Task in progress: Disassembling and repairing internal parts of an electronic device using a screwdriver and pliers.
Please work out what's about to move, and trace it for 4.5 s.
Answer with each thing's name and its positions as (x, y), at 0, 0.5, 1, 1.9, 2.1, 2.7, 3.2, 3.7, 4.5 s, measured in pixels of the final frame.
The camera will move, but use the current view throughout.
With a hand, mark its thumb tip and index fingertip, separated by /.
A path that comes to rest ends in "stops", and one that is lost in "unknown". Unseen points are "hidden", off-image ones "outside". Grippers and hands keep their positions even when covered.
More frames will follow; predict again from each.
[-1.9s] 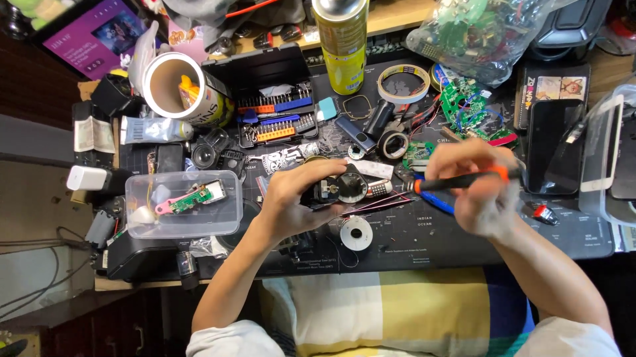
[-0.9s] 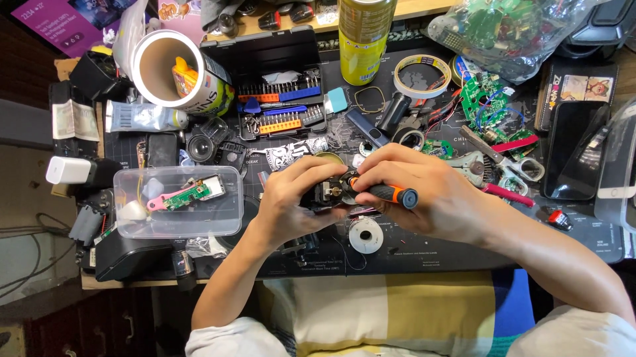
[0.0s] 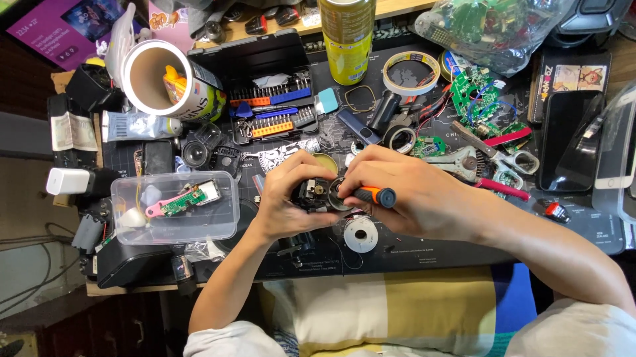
orange and black screwdriver: (371, 194) (368, 196) (373, 199) (390, 173) (405, 176) (400, 192) (398, 189) (436, 199) (415, 188)
black device body with motor: (312, 192) (311, 193) (311, 195) (299, 202) (291, 198) (303, 190) (303, 189) (295, 193) (294, 195)
black plastic device housing: (338, 193) (338, 194) (338, 195) (340, 191) (350, 176) (347, 181) (343, 182) (323, 171) (323, 173)
left hand: (341, 218)/(333, 174) (341, 218)/(332, 178) (340, 221)/(331, 178) (338, 216)/(325, 192) (331, 202)/(315, 186) (339, 207)/(349, 176) (339, 198)/(342, 188) (312, 177)/(316, 175) (309, 179)/(314, 184)
right hand: (349, 206)/(345, 197) (352, 205)/(344, 203) (359, 206)/(344, 206) (352, 201)/(378, 178) (359, 189)/(387, 176) (356, 188)/(378, 201) (348, 209)/(372, 192) (428, 205)/(435, 192) (399, 191)/(403, 186)

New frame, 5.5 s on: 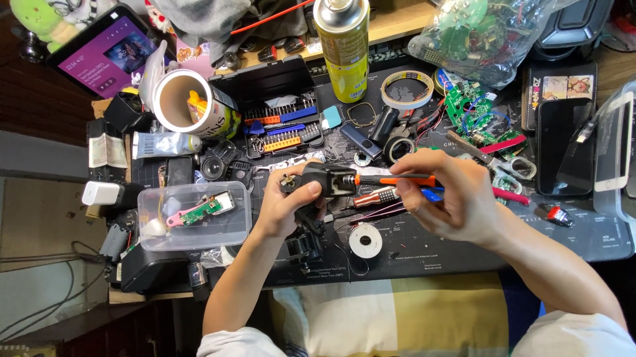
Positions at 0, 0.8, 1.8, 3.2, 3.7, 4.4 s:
orange and black screwdriver: (397, 180) (399, 176) (399, 176) (401, 171) (396, 168) (408, 159)
black plastic device housing: (332, 181) (327, 178) (328, 179) (325, 176) (323, 173) (319, 172)
left hand: (321, 186)/(323, 195) (314, 184)/(314, 194) (317, 185)/(317, 194) (315, 182)/(315, 192) (314, 179)/(314, 191) (309, 178)/(310, 190)
right hand: (402, 176)/(395, 169) (410, 171)/(404, 165) (410, 171)/(402, 165) (407, 171)/(400, 153) (416, 161)/(399, 148) (424, 156)/(418, 142)

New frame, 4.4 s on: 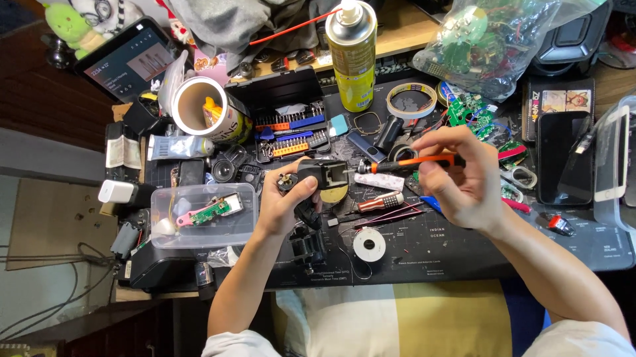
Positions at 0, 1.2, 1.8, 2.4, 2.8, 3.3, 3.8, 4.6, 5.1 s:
orange and black screwdriver: (409, 164) hidden (424, 221) stops
blue-handled cutting pliers: (432, 202) (432, 202) (432, 202) (460, 193) (370, 212) (353, 208) (357, 198) (361, 192) (352, 189)
black device body with motor: (300, 200) (287, 196) (288, 202) (294, 216) (290, 216) (298, 211) (303, 209) (300, 203) (300, 204)
black plastic device housing: (325, 175) (306, 169) (303, 170) (304, 170) (302, 178) (309, 187) (311, 186) (309, 173) (309, 175)
left hand: (316, 180)/(315, 192) (294, 174)/(300, 174) (290, 180)/(287, 175) (289, 181)/(300, 175) (291, 197)/(295, 158) (308, 210)/(291, 184) (312, 206)/(291, 186) (310, 196)/(289, 175) (311, 197)/(291, 178)
right hand: (425, 160)/(419, 147) (411, 221)/(417, 213) (446, 208)/(448, 194) (445, 205)/(453, 168) (368, 232)/(387, 205) (343, 228)/(383, 232) (350, 219)/(378, 216) (350, 211)/(381, 209) (343, 209)/(376, 211)

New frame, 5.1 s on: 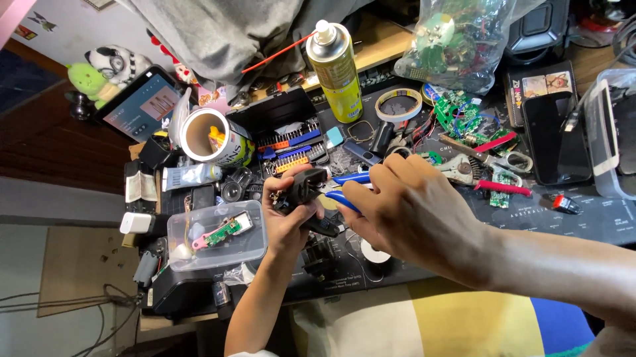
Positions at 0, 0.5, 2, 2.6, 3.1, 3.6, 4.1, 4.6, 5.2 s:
blue-handled cutting pliers: (346, 188) (348, 191) (219, 239) (225, 230) (422, 233) (417, 241) stops
black device body with motor: (302, 211) (301, 211) (159, 324) (186, 305) (205, 300) (267, 243) (296, 226) (308, 177) (323, 172)
black plastic device housing: (308, 183) (304, 184) (172, 297) (189, 267) (210, 272) (291, 210) (327, 155) (333, 133) (357, 141)
left hand: (312, 204)/(291, 187) (306, 202)/(286, 183) (169, 314)/(171, 288) (184, 282)/(187, 260) (196, 289)/(212, 258) (274, 227)/(287, 187) (265, 171)/(296, 158) (295, 165)/(280, 148) (338, 192)/(319, 148)
right hand: (340, 209)/(370, 206) (343, 202)/(368, 199) (238, 251)/(237, 237) (239, 245)/(249, 229) (426, 225)/(438, 226) (379, 230)/(394, 189) (338, 170)/(330, 134) (347, 142)/(344, 106) (375, 137)/(350, 116)

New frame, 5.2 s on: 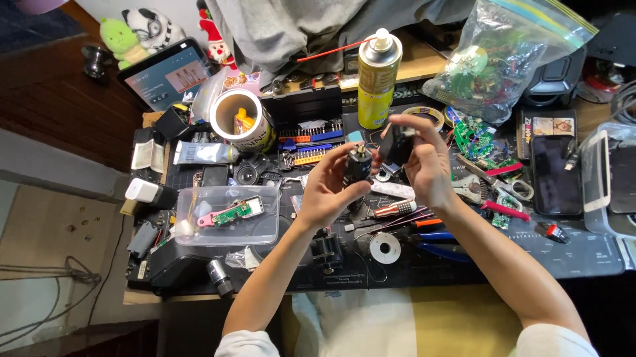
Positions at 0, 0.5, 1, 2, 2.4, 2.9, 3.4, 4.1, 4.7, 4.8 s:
black device body with motor: (358, 167) (360, 170) (356, 171) (359, 175) (359, 174) (372, 167) (368, 169) (362, 175) (358, 180) (358, 180)
black plastic device housing: (396, 144) (394, 167) (396, 165) (394, 175) (393, 176) (396, 171) (393, 173) (387, 175) (394, 183) (394, 183)
left hand: (369, 188)/(358, 144) (367, 187)/(359, 148) (371, 185)/(349, 139) (348, 172)/(355, 166) (337, 170)/(340, 170) (364, 181)/(366, 184) (363, 177)/(363, 179) (359, 174)/(359, 176) (354, 176)/(355, 178) (356, 178)/(355, 178)
right hand: (414, 143)/(394, 119) (389, 155)/(375, 147) (364, 180)/(370, 146) (358, 185)/(362, 159) (355, 188)/(362, 161) (354, 175)/(379, 158) (352, 174)/(380, 164) (354, 180)/(373, 166) (369, 171)/(367, 165) (368, 171)/(366, 167)

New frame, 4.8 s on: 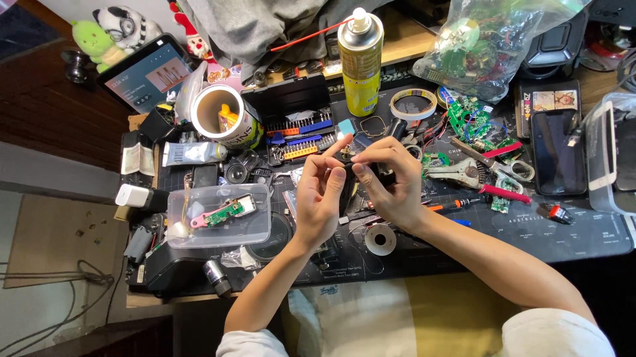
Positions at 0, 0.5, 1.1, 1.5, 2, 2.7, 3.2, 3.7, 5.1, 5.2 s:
left hand: (342, 171)/(342, 172) (354, 173)/(347, 141) (337, 176)/(339, 154) (338, 176)/(336, 158) (333, 174)/(336, 157) (336, 171)/(338, 156) (337, 175)/(338, 158) (339, 176)/(339, 158) (331, 176)/(334, 160) (329, 174)/(333, 159)
right hand: (354, 163)/(351, 159) (361, 160)/(362, 160) (354, 168)/(357, 167) (352, 170)/(355, 169) (352, 171)/(354, 170) (353, 171)/(355, 171) (353, 173)/(357, 168) (352, 169)/(356, 166) (343, 176)/(351, 164) (347, 173)/(354, 159)

